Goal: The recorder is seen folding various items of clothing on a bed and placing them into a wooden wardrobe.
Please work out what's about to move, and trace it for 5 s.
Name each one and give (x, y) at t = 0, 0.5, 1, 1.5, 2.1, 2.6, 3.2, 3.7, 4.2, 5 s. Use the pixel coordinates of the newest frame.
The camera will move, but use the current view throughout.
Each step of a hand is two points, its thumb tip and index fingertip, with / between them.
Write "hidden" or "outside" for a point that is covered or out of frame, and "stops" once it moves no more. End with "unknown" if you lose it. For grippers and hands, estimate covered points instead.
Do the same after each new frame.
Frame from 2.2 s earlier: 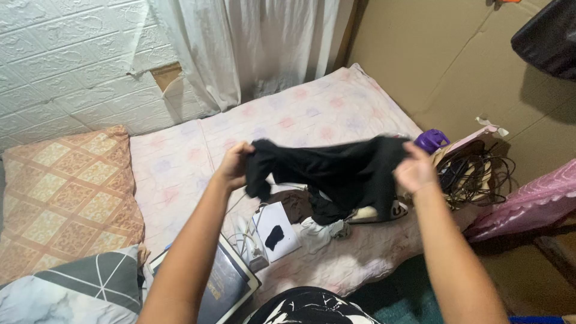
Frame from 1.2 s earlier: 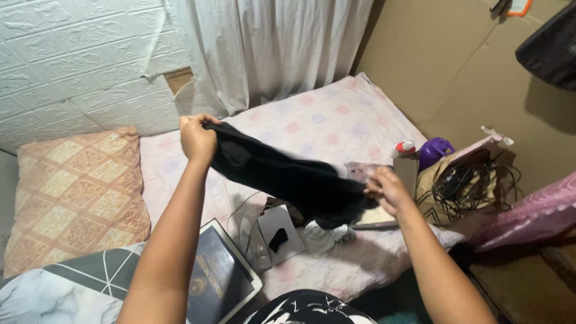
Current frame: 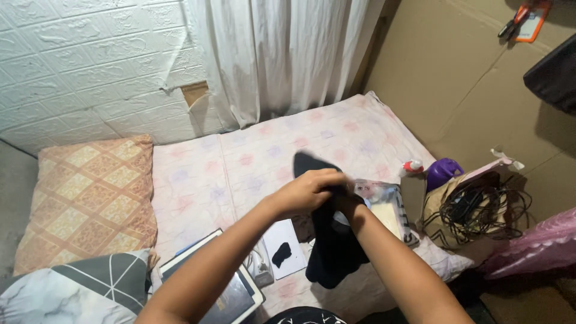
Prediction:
black shorts: (331, 229) (303, 202) (327, 170) (303, 198) (357, 205) (341, 166) (328, 198) (283, 178) (259, 230) (223, 254)
left hand: (325, 192)/(352, 177) (247, 157)/(251, 152) (264, 131)/(248, 136) (312, 159)/(319, 149) (331, 208)/(336, 196) (333, 154)/(351, 155) (288, 150)/(291, 149) (280, 190)/(295, 186) (212, 230)/(236, 227) (280, 230)/(281, 220)
right hand: (322, 187)/(318, 182) (344, 241)/(353, 231) (400, 161)/(399, 154) (349, 153)/(332, 164) (369, 170)/(360, 160) (386, 132)/(394, 123) (355, 135)/(336, 151) (304, 157)/(287, 164) (263, 218)/(263, 220) (313, 230)/(309, 230)

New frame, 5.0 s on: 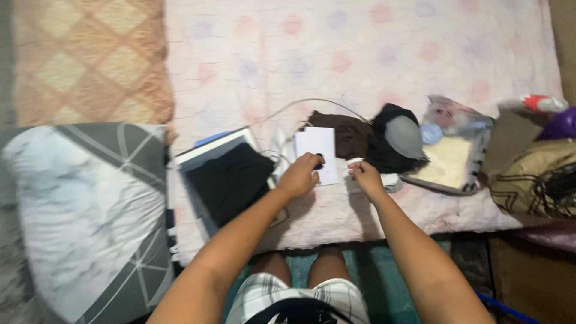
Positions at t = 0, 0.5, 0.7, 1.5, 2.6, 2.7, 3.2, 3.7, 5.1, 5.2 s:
black underwear shorts: (391, 142) (391, 142) (391, 142) (381, 159) (350, 134) (350, 131) (354, 152) (377, 165) (390, 163) (380, 145)
gray padded bra: (404, 137) (393, 130) (392, 134) (428, 143) (393, 170) (396, 159) (427, 157) stops
left hand: (315, 173)/(321, 159) (327, 144)/(329, 143) (331, 144)/(332, 143) (377, 178)/(382, 178) (343, 132)/(351, 117) (332, 124)/(347, 115) (346, 140)/(359, 137) (357, 168)/(358, 168) (320, 109)/(330, 99) (317, 105)/(328, 95)
right hand: (355, 170)/(350, 167) (384, 154)/(395, 127) (386, 149)/(408, 124) (413, 155)/(446, 142) (391, 182)/(399, 177) (392, 178)/(399, 174) (383, 147)/(377, 138) (354, 169)/(355, 150) (463, 144)/(451, 133) (476, 144)/(465, 132)

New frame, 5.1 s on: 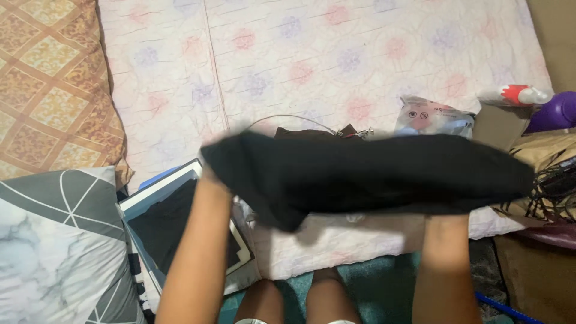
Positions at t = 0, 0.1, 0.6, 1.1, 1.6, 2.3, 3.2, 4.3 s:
black underwear shorts: (364, 176) (351, 155) (336, 195) (369, 144) (347, 172) (371, 160) (371, 151) (351, 157)
left hand: (250, 135)/(266, 118) (245, 131)/(262, 114) (238, 136)/(254, 118) (225, 112)/(241, 109) (262, 187)/(247, 189) (381, 150)/(394, 153) (307, 185)/(315, 174) (330, 168)/(318, 170)
right hand: (442, 154)/(427, 140) (459, 153)/(444, 137) (563, 161)/(528, 134) (544, 150)/(522, 137) (435, 223)/(436, 230) (371, 187)/(386, 170) (448, 183)/(444, 175) (371, 172)/(390, 164)

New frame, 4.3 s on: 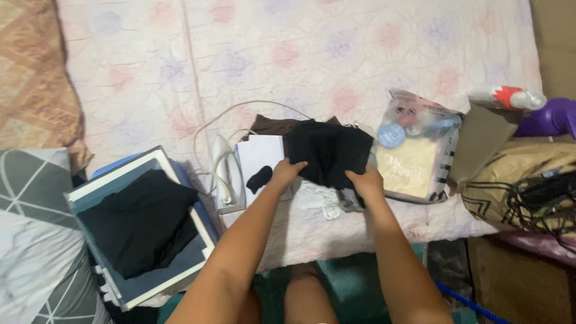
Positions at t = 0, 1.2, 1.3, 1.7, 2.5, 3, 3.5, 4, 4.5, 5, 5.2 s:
black underwear shorts: (328, 153) (113, 227) (127, 230) stops
gray padded bra: (353, 198) (353, 198) (353, 198) (364, 187) (270, 172) (107, 221) (78, 228) (105, 221) stops
white socks: (320, 199) (320, 199) (320, 199) (320, 199) (320, 199) (320, 199) (320, 199) (313, 198) (308, 205) (315, 183) (313, 184)
gray ankle sock: hidden hidden hidden hidden (336, 190) (336, 190) (336, 190) (334, 181) (351, 181) (347, 161) (341, 170)
pale gray-beige ankle sock: hidden (353, 146) (353, 146) (353, 146) (353, 146) (353, 146) (353, 146) (353, 146) (353, 146) (351, 141) (353, 158)
left hand: (305, 163)/(293, 164) (164, 189)/(130, 170) (204, 184)/(174, 159) (319, 211)/(319, 203) (261, 164)/(255, 153) (82, 208)/(64, 224) (114, 182)/(98, 168) (292, 191)/(291, 182) (299, 196)/(299, 193) (300, 184)/(297, 172) (296, 186)/(290, 182)
right hand: (347, 170)/(365, 163) (269, 193)/(265, 186) (294, 182)/(291, 175) (362, 191)/(375, 188) (285, 201)/(281, 184) (114, 225)/(126, 191) (206, 189)/(203, 182) (335, 187)/(338, 176) (344, 188)/(351, 183) (345, 153)/(366, 128) (340, 165)/(359, 154)

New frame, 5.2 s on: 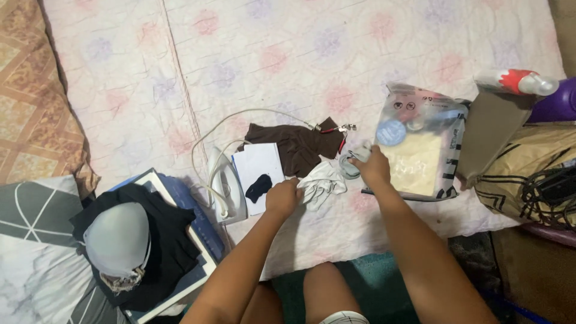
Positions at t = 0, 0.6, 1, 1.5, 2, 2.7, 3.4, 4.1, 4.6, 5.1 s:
white socks: (322, 184) (324, 191) (313, 196) (307, 198) (305, 201) (324, 218) stops
gray ankle sock: (349, 168) (346, 205) (347, 205) (348, 205) (349, 205) (344, 196) (335, 205) (319, 201) (326, 197) (315, 205)
pale gray-beige ankle sock: (360, 155) (362, 188) (363, 190) (363, 190) (358, 190) (346, 192) (335, 205) (319, 201) (326, 197) (315, 205)
left hand: (303, 190)/(297, 185) (315, 183)/(311, 186) (297, 177)/(303, 172) (265, 188)/(262, 168) (287, 196)/(288, 186) (343, 217)/(329, 178) (325, 190)/(329, 185) (302, 177)/(316, 175) (306, 174)/(320, 173) (299, 172)/(310, 171)
right hand: (348, 163)/(367, 150) (357, 190)/(372, 174) (331, 192)/(333, 186) (341, 205)/(343, 200) (343, 216)/(349, 191) (349, 201)/(356, 178) (353, 197)/(346, 188) (325, 207)/(318, 197) (336, 204)/(334, 186) (328, 200)/(322, 186)

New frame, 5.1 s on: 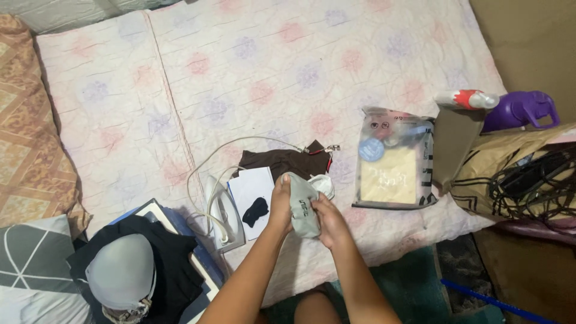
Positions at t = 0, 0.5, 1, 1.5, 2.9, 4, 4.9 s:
gray padded bra: (121, 274) (121, 274) (121, 274) (121, 274) (121, 274) (121, 274) (63, 271)
white socks: (322, 186) (322, 186) (322, 186) (312, 172) (318, 196) outside outside
gray ankle sock: (303, 207) (312, 205) (322, 204) (340, 192) (332, 185) (189, 220) (34, 299)
pale gray-beige ankle sock: (303, 207) (312, 205) (322, 203) (340, 191) (332, 185) (189, 220) (34, 299)
left hand: (286, 178)/(296, 177) (311, 206)/(306, 193) (300, 217)/(289, 197) (306, 203)/(299, 201) (320, 198)/(317, 195) (193, 215)/(194, 208) (47, 310)/(33, 306)
right hand: (315, 200)/(308, 190) (319, 210)/(320, 201) (333, 202)/(335, 193) (322, 208)/(331, 182) (330, 203)/(326, 200) (212, 258)/(196, 231) (80, 300)/(47, 271)

